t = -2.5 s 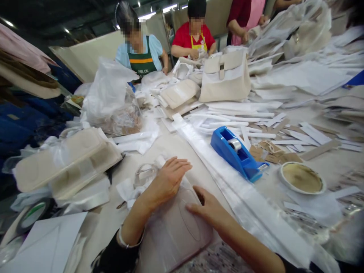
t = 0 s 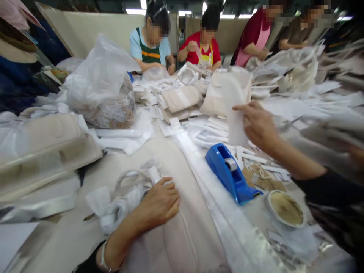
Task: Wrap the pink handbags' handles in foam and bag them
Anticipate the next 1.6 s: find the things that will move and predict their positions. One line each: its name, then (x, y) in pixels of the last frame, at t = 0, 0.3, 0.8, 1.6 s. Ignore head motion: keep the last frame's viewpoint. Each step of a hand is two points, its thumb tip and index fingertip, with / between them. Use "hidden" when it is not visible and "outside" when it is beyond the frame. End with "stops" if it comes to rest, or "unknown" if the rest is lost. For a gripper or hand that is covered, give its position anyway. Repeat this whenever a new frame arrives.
pink handbag with a wrap band: (162, 231) (163, 241) (167, 240) (166, 238)
white foam sheet: (236, 110) (216, 171) (208, 202) (198, 242)
left hand: (178, 201)/(174, 210) (179, 201)/(173, 211) (174, 200)/(172, 209) (176, 198)/(176, 204)
right hand: (245, 116)/(233, 110) (233, 181)/(236, 182) unknown

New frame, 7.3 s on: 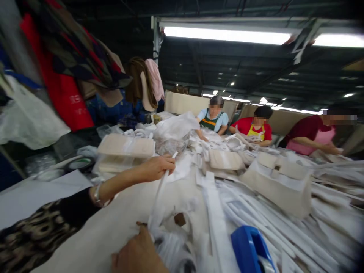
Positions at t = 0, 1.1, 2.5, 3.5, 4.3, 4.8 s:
pink handbag with a wrap band: (168, 254) outside outside outside outside outside
white foam sheet: (161, 190) outside outside hidden hidden hidden
left hand: (166, 170)/(168, 178) outside/(110, 245) outside unknown
right hand: (115, 261)/(124, 258) (122, 254)/(122, 272) (115, 255)/(121, 272) (103, 264)/(104, 267) (112, 243)/(116, 257) outside

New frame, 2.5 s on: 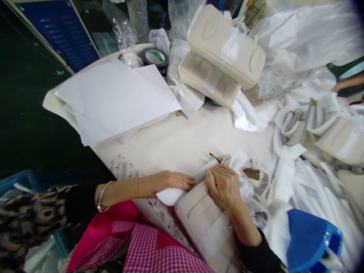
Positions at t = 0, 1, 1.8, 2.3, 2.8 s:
pink handbag with a wrap band: (213, 224) (225, 221) (222, 234) (224, 233) (241, 225)
right hand: (207, 172)/(211, 186) (206, 178)/(203, 178) (219, 169)/(217, 179) outside/(268, 247) (281, 266)/(252, 230)

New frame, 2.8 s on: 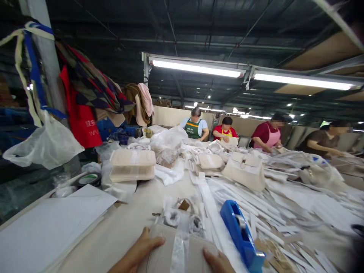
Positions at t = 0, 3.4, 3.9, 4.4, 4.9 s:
pink handbag with a wrap band: (179, 246) (203, 153) stops
pink handbag with a flap and clasp: (245, 171) (233, 168) (184, 224) (179, 235) (166, 246)
left hand: (162, 235)/(157, 232) (194, 172)/(193, 167) unknown
right hand: (204, 248)/(199, 248) (213, 156)/(214, 149) (139, 237)/(139, 226) (200, 205)/(199, 211) (203, 234)/(201, 231)

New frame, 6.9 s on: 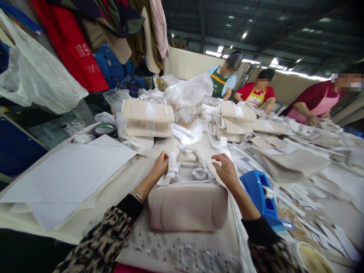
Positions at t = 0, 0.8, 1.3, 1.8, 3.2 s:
pink handbag with a flap and clasp: (188, 201) (186, 204) (186, 211) (180, 206) (182, 211)
left hand: (171, 161)/(169, 161) (173, 166)/(175, 165) (173, 164)/(174, 161) (149, 179)/(151, 176) (171, 194)/(167, 190)
right hand: (210, 166)/(206, 162) (176, 184)/(168, 188) (174, 187)/(174, 194) (167, 205)/(174, 201) (167, 209)/(164, 197)

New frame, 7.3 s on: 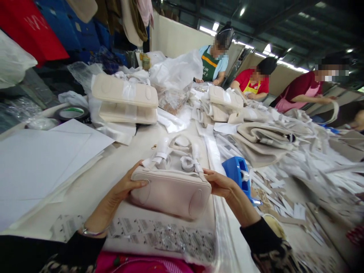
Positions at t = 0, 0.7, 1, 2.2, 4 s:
pink handbag with a flap and clasp: (171, 188) (171, 187) (172, 189) (172, 189) (169, 175)
left hand: (146, 183)/(146, 165) (148, 183)/(148, 169) (145, 186)/(146, 172) (150, 183)/(148, 173) (159, 163)/(156, 152)
right hand: (202, 179)/(197, 172) (198, 175)/(198, 171) (201, 187)/(200, 174) (197, 188)/(201, 174) (176, 181)/(166, 174)

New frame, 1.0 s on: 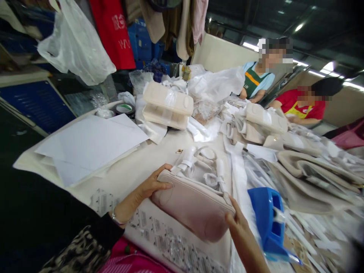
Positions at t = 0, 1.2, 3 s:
pink handbag with a flap and clasp: (192, 199) (192, 200) (190, 183)
left hand: (170, 187)/(171, 174) (174, 186)/(173, 175) (183, 168)/(181, 157)
right hand: (223, 209)/(222, 193) (219, 208)/(223, 194) (195, 192)/(188, 182)

